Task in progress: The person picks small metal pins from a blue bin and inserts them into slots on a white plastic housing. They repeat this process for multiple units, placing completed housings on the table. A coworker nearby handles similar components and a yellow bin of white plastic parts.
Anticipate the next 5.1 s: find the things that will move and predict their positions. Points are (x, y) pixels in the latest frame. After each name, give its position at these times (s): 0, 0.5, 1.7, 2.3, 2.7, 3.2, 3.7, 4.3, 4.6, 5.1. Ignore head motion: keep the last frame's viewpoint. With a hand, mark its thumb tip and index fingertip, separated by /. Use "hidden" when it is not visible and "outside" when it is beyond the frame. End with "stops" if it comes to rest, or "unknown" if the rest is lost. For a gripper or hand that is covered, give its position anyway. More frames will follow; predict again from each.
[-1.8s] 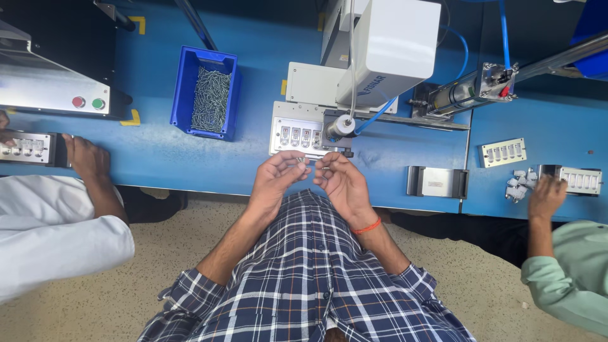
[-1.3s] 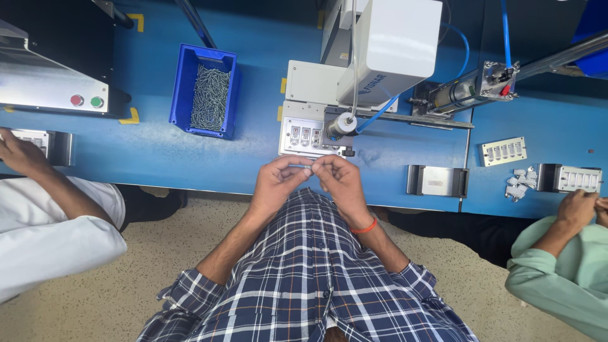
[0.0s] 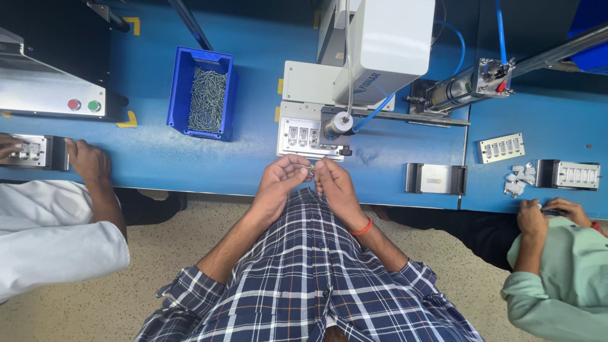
bunch of small metal pins: (311, 171) (313, 174) (300, 162) (306, 165) (307, 164) (307, 166) (296, 160) (296, 164) (300, 160) (304, 169)
left hand: (305, 170)/(308, 165) (306, 175)/(312, 167) (294, 163)/(295, 159) (300, 168)/(302, 161) (303, 166)/(307, 163) (293, 160)/(299, 160) (289, 151)/(307, 153) (288, 153)/(304, 156) (292, 151)/(312, 156) (299, 159)/(314, 160)
right hand: (320, 164)/(316, 179) (318, 167)/(315, 181) (325, 176)/(329, 176) (308, 169)/(307, 167) (310, 168)/(310, 164) (313, 166)/(312, 162) (296, 166)/(302, 156) (309, 160)/(305, 148) (294, 178)/(295, 169) (316, 161)/(318, 152)

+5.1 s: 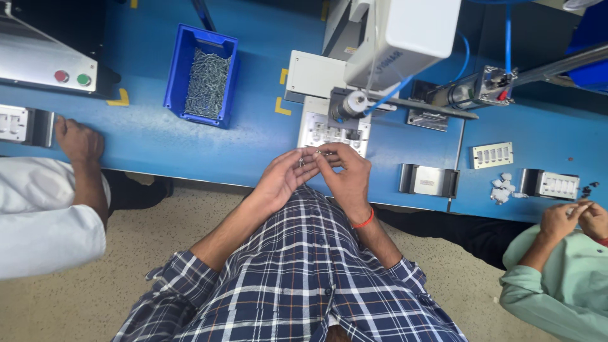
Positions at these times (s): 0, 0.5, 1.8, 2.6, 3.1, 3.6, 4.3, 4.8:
bunch of small metal pins: (302, 161) (296, 168) (295, 167) (297, 170) (298, 165) (285, 165) (300, 161) (282, 160)
left hand: (297, 151)/(313, 153) (310, 168)/(315, 164) (311, 165)/(317, 164) (300, 161)/(310, 156) (304, 160)/(313, 150) (289, 155)/(299, 154) (302, 163)/(308, 164) (288, 162)/(294, 153)
right hand: (316, 155)/(319, 146) (317, 163)/(317, 158) (325, 158)/(324, 146) (328, 143)/(329, 138) (310, 166)/(307, 153) (320, 148)/(321, 140) (308, 163)/(307, 152) (307, 143)/(308, 135)

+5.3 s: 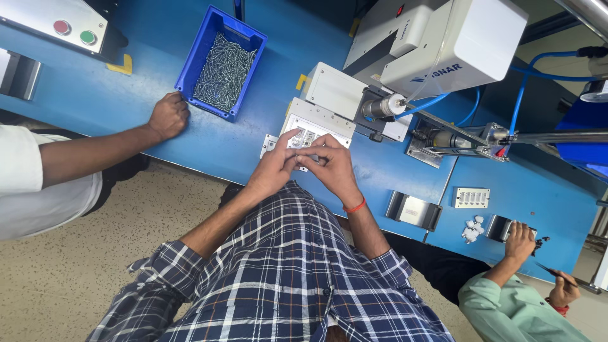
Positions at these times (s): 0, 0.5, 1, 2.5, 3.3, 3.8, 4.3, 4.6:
slotted metal tray: (314, 139) (314, 139) (314, 139) (312, 133) (212, 76) (214, 64) outside outside
slotted metal tray: (282, 153) (282, 153) (282, 153) (282, 153) (282, 153) (280, 147) (331, 165) (409, 179)
left hand: (294, 159)/(297, 131) (294, 150)/(286, 119) (281, 148)/(279, 128) (278, 153)/(276, 138) (207, 73)/(210, 64) (206, 57)/(206, 48) (216, 136)/(210, 125) (211, 144)/(210, 134)
right hand: (299, 161)/(299, 148) (313, 141)/(315, 133) (309, 132)/(311, 124) (312, 154)/(321, 114) (255, 173)/(249, 154) (283, 166)/(287, 148) (331, 169)/(332, 155) (372, 181)/(386, 170)

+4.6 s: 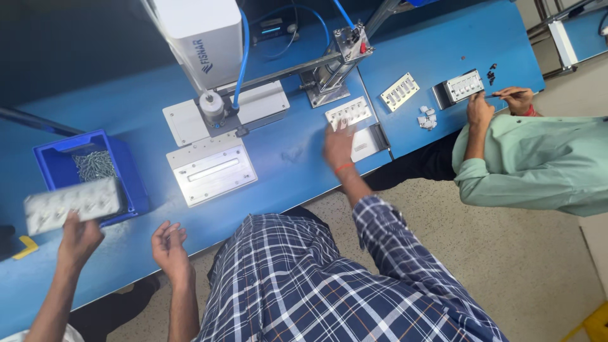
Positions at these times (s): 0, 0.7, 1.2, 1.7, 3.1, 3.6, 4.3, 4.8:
slotted metal tray: (465, 85) (465, 85) (465, 85) (465, 85) (219, 176) (204, 176) stops
bunch of small metal pins: hidden hidden (105, 186) (98, 203) (125, 212) (161, 228) (197, 240) (199, 224)
left hand: (174, 231)/(168, 223) (117, 187)/(107, 163) (82, 173)/(93, 167) (86, 171)/(96, 174) (108, 198)/(124, 191) (149, 221)/(160, 216) (187, 232)/(198, 230) (187, 222)/(194, 214)
right hand: (325, 141)/(328, 122) (274, 209)/(278, 161) (275, 206)/(280, 158) (274, 210)/(275, 167) (239, 190)/(216, 157) (221, 193)/(196, 158) (222, 45)/(217, 15) (260, 122)/(260, 114)

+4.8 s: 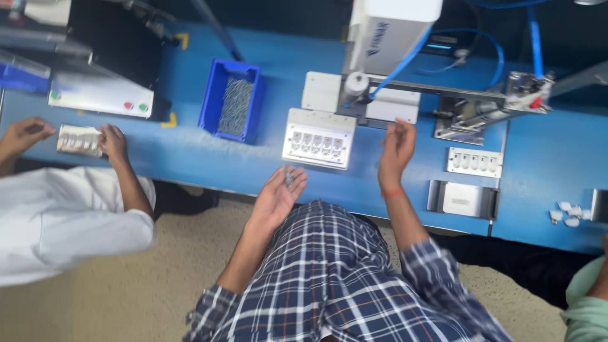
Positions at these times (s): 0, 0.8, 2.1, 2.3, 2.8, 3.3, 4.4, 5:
bunch of small metal pins: (289, 178) (306, 161) (287, 169) (293, 170) (305, 166) (302, 171) (308, 166) (310, 168)
left hand: (282, 171)/(290, 169) (298, 153)/(309, 152) (289, 163)/(296, 164) (290, 161)/(299, 162) (302, 165)/(309, 166) (292, 161)/(308, 163) (294, 164)/(304, 162) (303, 166)/(308, 169)
right hand: (390, 125)/(395, 118) (304, 183)/(309, 172) (288, 175)/(287, 167) (293, 175)/(293, 168) (314, 165)/(311, 158) (326, 160)/(323, 160) (323, 165)/(321, 165) (312, 172)/(313, 167)

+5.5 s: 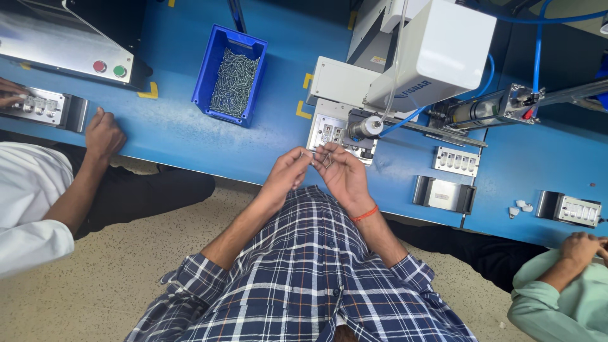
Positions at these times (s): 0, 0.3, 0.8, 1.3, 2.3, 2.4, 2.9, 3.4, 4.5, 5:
bunch of small metal pins: (321, 157) (312, 165) (315, 157) (321, 156) (313, 152) (312, 154) (317, 164) (311, 172) (288, 162) (288, 160)
left hand: (309, 157)/(313, 163) (322, 171)/(316, 169) (305, 163)/(313, 151) (301, 154)/(308, 155) (304, 132)/(326, 133) (302, 136)/(327, 138) (322, 159)/(335, 154) (320, 165)/(332, 157) (298, 163)/(307, 150) (294, 160)/(303, 148)
right hand: (337, 151)/(326, 147) (326, 149)/(310, 155) (319, 158)/(317, 156) (327, 156)/(322, 153) (337, 158)/(329, 130) (337, 158)/(336, 132) (330, 166)/(333, 154) (382, 161)/(387, 154) (356, 142)/(357, 136) (353, 140)/(354, 135)

